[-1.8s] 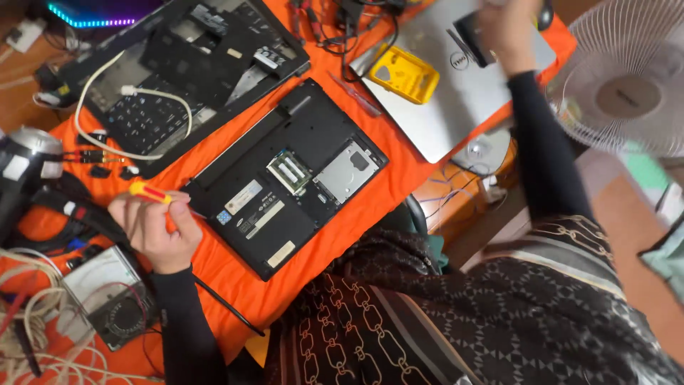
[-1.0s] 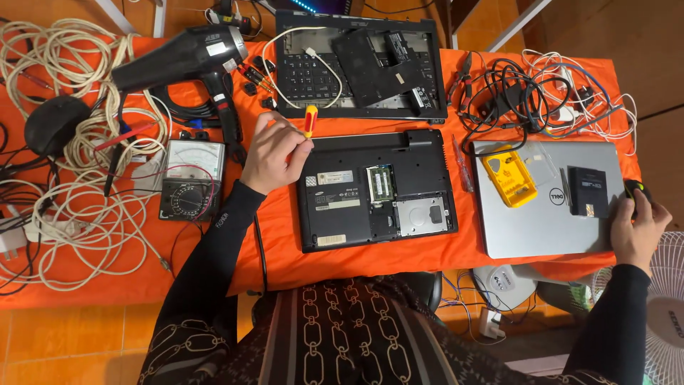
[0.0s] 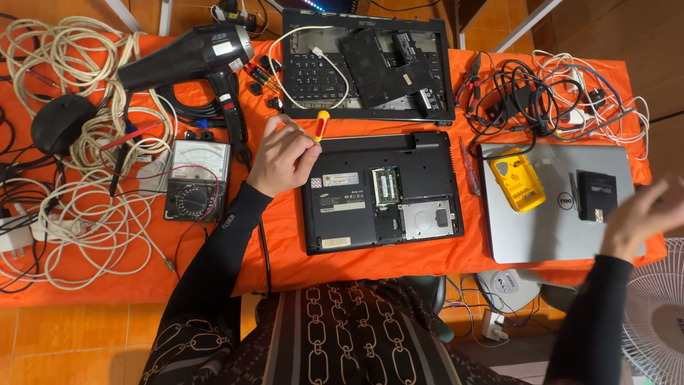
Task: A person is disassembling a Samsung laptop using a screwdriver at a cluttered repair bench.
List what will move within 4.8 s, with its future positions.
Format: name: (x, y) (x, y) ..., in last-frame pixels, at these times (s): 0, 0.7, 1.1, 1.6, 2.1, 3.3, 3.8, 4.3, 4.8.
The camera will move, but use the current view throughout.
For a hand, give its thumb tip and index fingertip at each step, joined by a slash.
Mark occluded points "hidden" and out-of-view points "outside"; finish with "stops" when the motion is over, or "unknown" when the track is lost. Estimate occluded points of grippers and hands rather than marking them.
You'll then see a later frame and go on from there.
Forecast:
yellow and red handled screwdriver: (321, 128) (308, 133) (302, 142) (318, 138) (314, 169) (320, 175) hidden hidden hidden
left hand: (320, 146)/(310, 151) (307, 147)/(305, 148) (297, 132)/(296, 133) (306, 146)/(302, 148) (313, 148)/(314, 150) (313, 150)/(314, 150) (314, 151)/(317, 154) (312, 158)/(313, 154) (313, 154)/(305, 160)
right hand: (661, 186)/(657, 186) (305, 139)/(292, 116) (311, 134)/(297, 127) (340, 151)/(296, 148) (311, 183)/(291, 163) (344, 191)/(304, 185) (331, 190)/(316, 182) (324, 181)/(310, 178) (317, 184)/(308, 173)

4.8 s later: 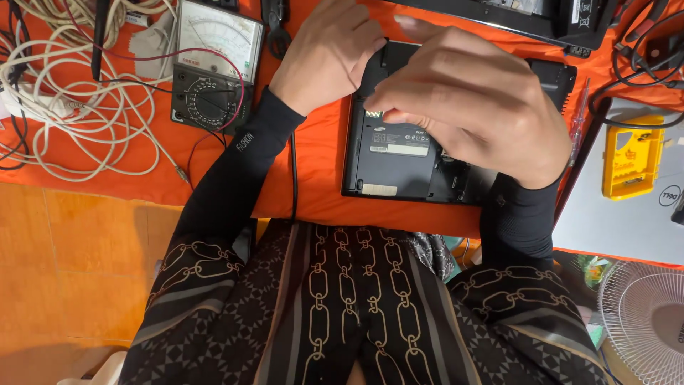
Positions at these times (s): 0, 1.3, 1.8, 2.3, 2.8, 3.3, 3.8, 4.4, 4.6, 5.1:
yellow and red handled screwdriver: hidden hidden (675, 247) (672, 241) (670, 221) (674, 210) (669, 211) (665, 209) (664, 208) (670, 206)
left hand: (374, 39)/(361, 47) (387, 59)/(387, 41) (377, 52)/(382, 39) (409, 160)/(405, 116) (394, 152)/(388, 102) (383, 145)/(377, 99) (388, 137)/(384, 95) (394, 135)/(392, 95) stops

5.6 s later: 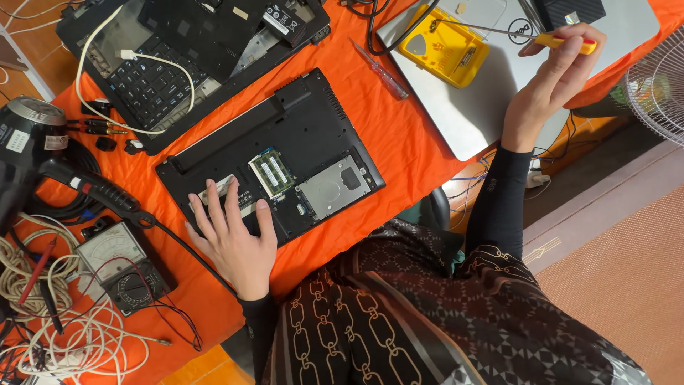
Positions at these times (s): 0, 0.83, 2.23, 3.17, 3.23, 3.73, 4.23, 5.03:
yellow and red handled screwdriver: (528, 37) (529, 40) (551, 37) (510, 59) (505, 59) (461, 74) (442, 82) (435, 95)
left hand: (261, 202)/(232, 182) (258, 201)/(230, 179) (254, 200)/(228, 178) (224, 132)/(219, 139) (223, 133)/(220, 142) (221, 141)/(225, 154) (206, 131)/(216, 147) (240, 142)/(225, 148)
right hand: (576, 44)/(557, 37) (577, 51)/(561, 38) (608, 53)/(594, 37) (563, 63)/(533, 61) (559, 62)/(529, 63) (493, 68)/(480, 67) (500, 72)/(478, 72) (493, 75)/(466, 85)

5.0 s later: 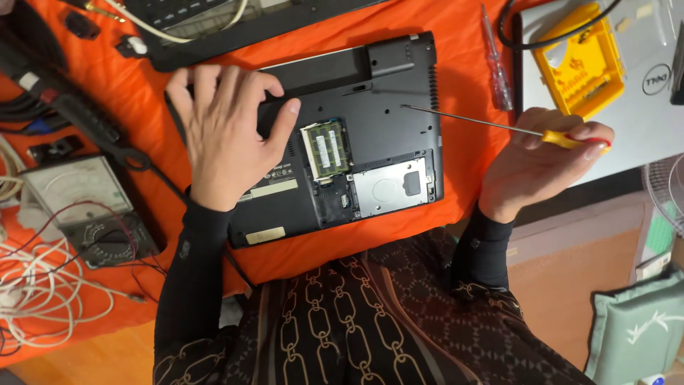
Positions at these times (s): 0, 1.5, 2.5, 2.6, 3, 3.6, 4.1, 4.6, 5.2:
yellow and red handled screwdriver: (526, 132) (503, 126) (500, 126) (501, 126) (499, 132) (503, 135) (504, 141) (505, 141) (505, 148)
left hand: (289, 102)/(266, 102) (296, 109)/(279, 101) (298, 111)/(280, 100) (298, 110)/(280, 101) (297, 109)/(280, 99) stops
right hand: (607, 148)/(567, 139) (570, 137)/(547, 125) (568, 138)/(544, 127) (567, 138)/(545, 126) (561, 143)/(541, 132) (567, 150)/(545, 138) (568, 159)/(547, 143) (566, 162)/(548, 145) (559, 173)/(543, 150)

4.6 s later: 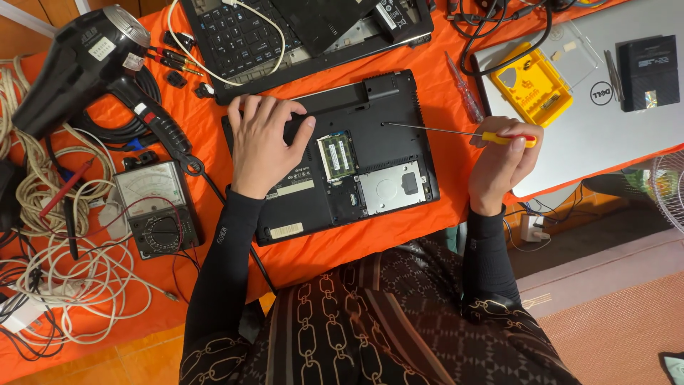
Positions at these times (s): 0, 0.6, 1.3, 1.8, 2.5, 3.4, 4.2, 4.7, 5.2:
yellow and red handled screwdriver: (472, 134) (472, 136) (486, 119) (472, 92) outside outside outside outside (345, 29)
left hand: (312, 120)/(299, 114) (312, 118)/(300, 113) (313, 124)/(298, 118) (314, 124)/(299, 116) (313, 119)/(296, 122) (281, 107)/(264, 110) (270, 115)/(252, 115) (302, 92)/(286, 75) (313, 112)/(289, 86)
right hand: (520, 139)/(508, 133) (515, 145)/(503, 136) (525, 132)/(520, 124) (477, 120)/(493, 123) outside outside outside outside (352, 25)/outside

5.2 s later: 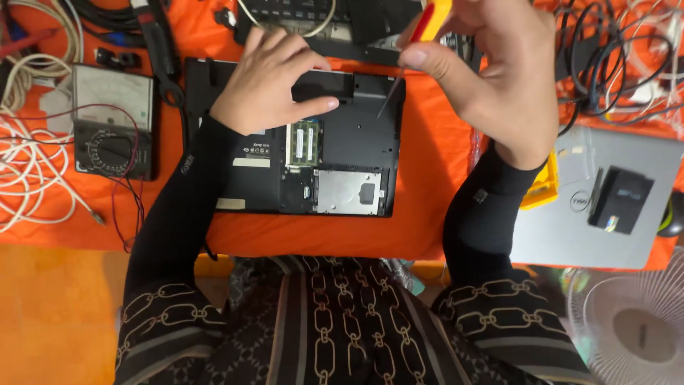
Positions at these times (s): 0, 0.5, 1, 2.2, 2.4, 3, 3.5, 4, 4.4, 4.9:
yellow and red handled screwdriver: (413, 48) (389, 56) (389, 82) (371, 75) (370, 75) (371, 70) (387, 53) (379, 61) (379, 69) (332, 88)
left hand: (332, 102)/(318, 67) (319, 95)/(298, 58) (310, 88)/(295, 51) (304, 86)/(291, 50) (303, 86)/(290, 50) (302, 86)/(289, 49) (300, 87)/(289, 50) (299, 86)/(287, 50) (299, 87)/(287, 50) (304, 90)/(293, 49)
right hand: (421, 48)/(438, 7) (404, 53)/(418, 36) (385, 85)/(426, 42) (361, 72)/(389, 30) (361, 72)/(389, 31) (364, 66)/(393, 27) (385, 45)/(419, 10) (385, 51)/(410, 16) (380, 59)/(401, 26) (330, 88)/(325, 50)

